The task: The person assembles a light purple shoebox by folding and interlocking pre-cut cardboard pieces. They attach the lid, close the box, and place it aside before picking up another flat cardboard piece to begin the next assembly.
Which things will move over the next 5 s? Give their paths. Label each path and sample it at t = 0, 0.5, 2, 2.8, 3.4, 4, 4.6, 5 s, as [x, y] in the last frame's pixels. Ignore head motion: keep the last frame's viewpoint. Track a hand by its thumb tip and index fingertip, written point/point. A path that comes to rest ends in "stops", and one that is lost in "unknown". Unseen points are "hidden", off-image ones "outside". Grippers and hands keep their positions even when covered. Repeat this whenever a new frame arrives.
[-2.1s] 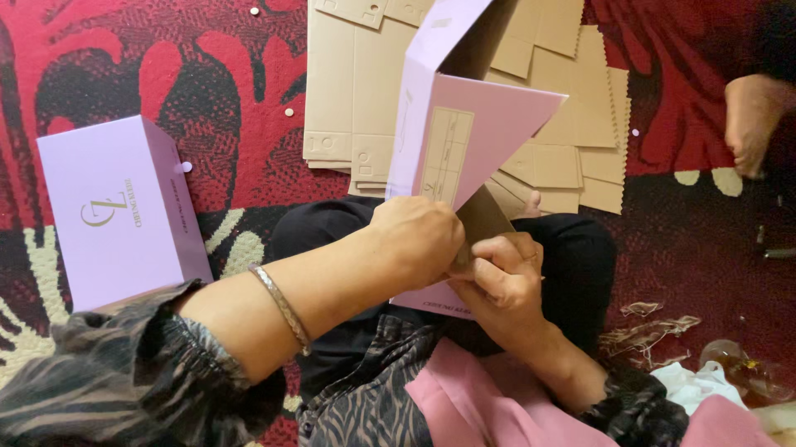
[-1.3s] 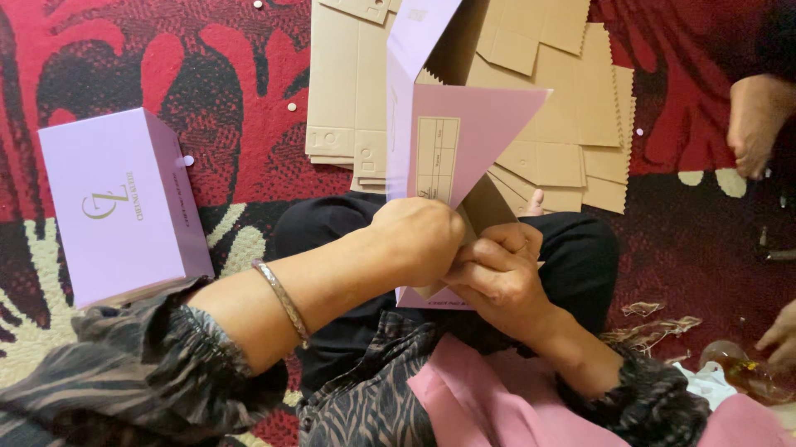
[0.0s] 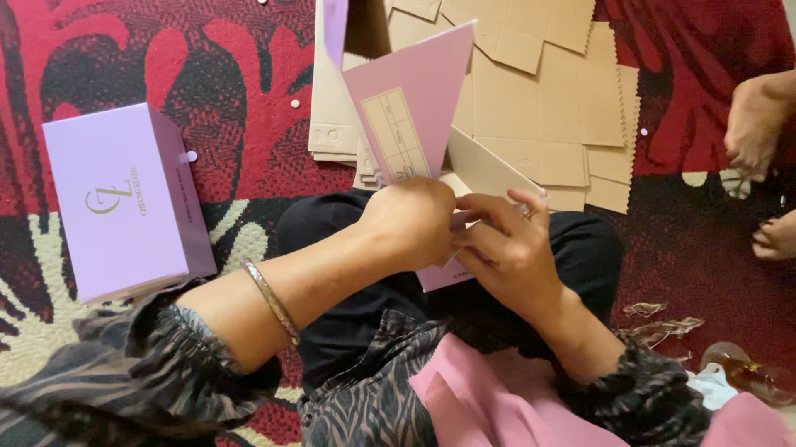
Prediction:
partly folded light purple shoebox: [429, 161] [419, 158] [419, 165] [438, 157] [441, 158] [435, 157] [434, 151] [398, 140]
left hand: [437, 256]/[428, 232] [461, 193]/[451, 216] [461, 224]/[447, 217] [466, 204]/[460, 214] [477, 213]/[473, 218] [476, 210]/[464, 218] [466, 206]/[459, 202] [463, 202]/[473, 195]
right hand: [456, 246]/[459, 240] [477, 216]/[482, 204] [480, 229]/[482, 222] [486, 220]/[497, 220] [493, 211]/[504, 213] [493, 224]/[500, 220] [483, 224]/[492, 214] [480, 246]/[484, 203]

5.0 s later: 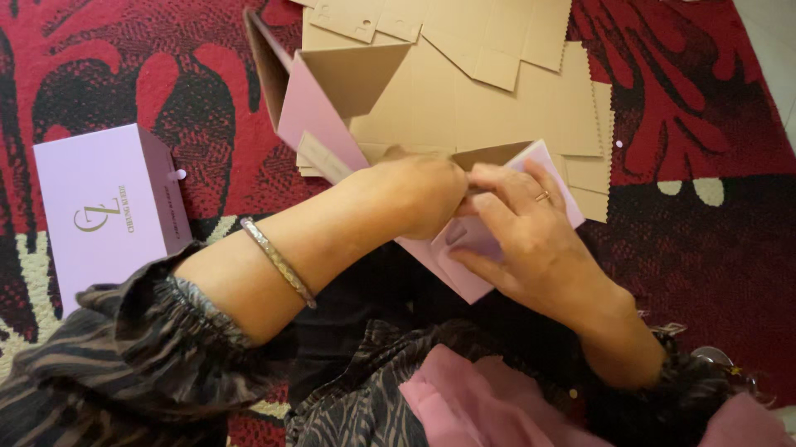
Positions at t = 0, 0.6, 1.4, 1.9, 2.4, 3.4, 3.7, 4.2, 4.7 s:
partly folded light purple shoebox: [379, 155] [422, 164] [418, 227] [414, 227] [406, 229] [424, 225] [428, 226] [419, 217] [420, 204]
left hand: [445, 214]/[455, 207] [493, 228]/[523, 137] [368, 230]/[327, 180] [366, 237]/[318, 186] [272, 238]/[267, 223] [285, 156]/[321, 140] [325, 146]/[356, 140] [351, 203]/[316, 195] [434, 255]/[434, 253]
right hand: [459, 255]/[460, 213] [477, 266]/[485, 216] [445, 295]/[450, 269] [449, 292]/[446, 268] [455, 291]/[452, 271] [455, 295]/[453, 281] [453, 296]/[452, 280] [467, 273]/[466, 252] [485, 268]/[480, 236]

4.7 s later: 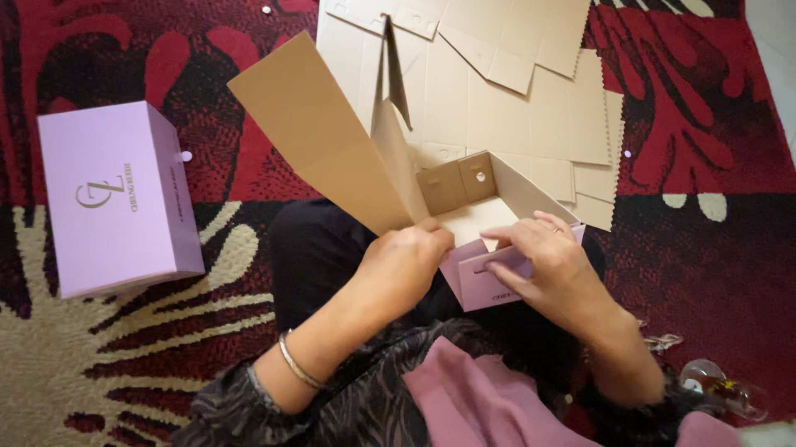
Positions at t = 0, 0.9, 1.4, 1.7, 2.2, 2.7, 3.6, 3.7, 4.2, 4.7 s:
partly folded light purple shoebox: [429, 201] [432, 211] [431, 211] [438, 204] [440, 199] [439, 198] [439, 201] [440, 202] [442, 209] [442, 212]
left hand: [440, 253]/[440, 251] [474, 289]/[468, 273] [476, 280]/[465, 265] [485, 262]/[477, 260] [487, 248]/[485, 250] [486, 254]/[487, 248] [481, 254]/[484, 260] [483, 254]/[486, 261] [490, 259]/[488, 268] [492, 266]/[493, 277]
right hand: [491, 269]/[489, 237] [500, 297]/[499, 287] [502, 292]/[502, 284] [507, 280]/[507, 274] [510, 271]/[516, 263] [502, 273]/[520, 269] [506, 278]/[510, 274] [509, 278]/[512, 276] [521, 289]/[515, 283] [523, 293]/[521, 289]

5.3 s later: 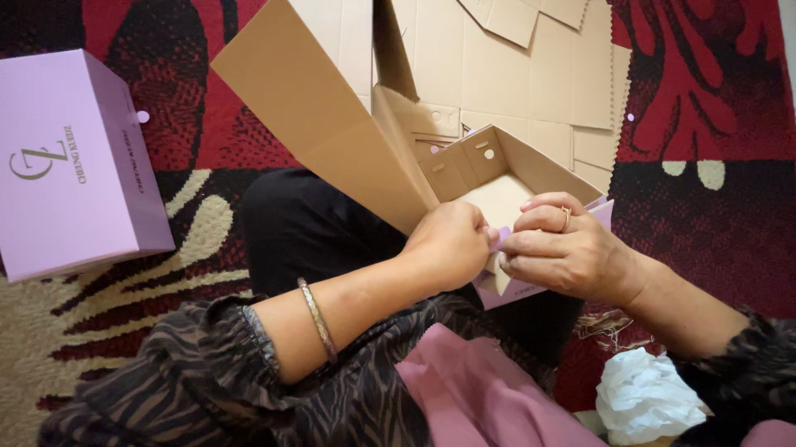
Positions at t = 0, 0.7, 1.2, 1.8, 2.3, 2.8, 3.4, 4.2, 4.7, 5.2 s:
partly folded light purple shoebox: [435, 176] [434, 176] [433, 171] [433, 167] [441, 191] [436, 206] [433, 182] [438, 183] [425, 190] [422, 193]
left hand: [499, 232]/[483, 242] [476, 258]/[477, 248] [471, 240]/[471, 238] [474, 262]/[476, 235] [463, 273]/[473, 253] [478, 286]/[487, 258] [473, 252]/[480, 223] [483, 257]/[489, 240] [497, 242]/[492, 235] [492, 250]/[493, 232]
right hand: [518, 271]/[511, 265] [499, 266]/[502, 260] [491, 254]/[485, 242] [486, 250]/[495, 240] [489, 241]/[482, 248] [491, 263]/[492, 267] [480, 163]/[498, 155] [500, 256]/[507, 247] stops

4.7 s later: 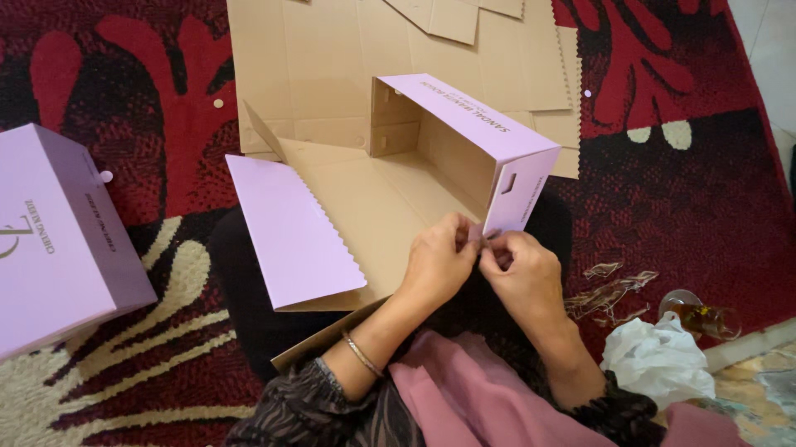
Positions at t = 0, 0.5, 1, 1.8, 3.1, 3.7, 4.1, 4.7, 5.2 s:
partly folded light purple shoebox: [398, 199] [397, 202] [389, 197] [392, 197] [393, 191] [391, 182] [392, 181] [397, 167] [380, 195]
left hand: [478, 237]/[472, 231] [474, 246]/[472, 228] [467, 249]/[465, 232] [467, 244]/[468, 225] [455, 231]/[462, 226] [453, 240]/[462, 236] [455, 231]/[458, 227] [421, 244]/[433, 223] [410, 279]/[419, 279]
right hand: [486, 248]/[495, 245] [484, 247]/[490, 246] [478, 248]/[485, 246] [478, 248]/[481, 243] [472, 251]/[478, 244] [460, 230]/[451, 225] [458, 219]/[457, 214] [449, 239]/[452, 230] [428, 270]/[423, 278]

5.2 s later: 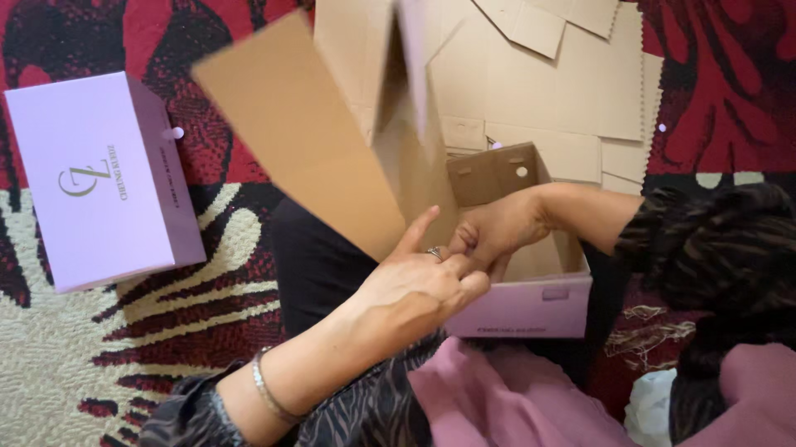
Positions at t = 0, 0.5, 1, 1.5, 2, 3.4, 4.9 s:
partly folded light purple shoebox: [435, 199] [442, 213] [442, 218] [470, 190] [517, 243] [509, 236] [474, 187]
left hand: [454, 289]/[462, 291] [460, 338]/[465, 336] [448, 319]/[453, 310] [382, 265]/[404, 247] [395, 267]/[380, 282] [395, 274]/[379, 284] [388, 273]/[411, 249]
right hand: [467, 281]/[461, 288] [460, 329]/[451, 325] [433, 304]/[423, 306] [413, 247]/[401, 246] [397, 280]/[398, 261] [393, 285]/[385, 272] [407, 256]/[408, 243]

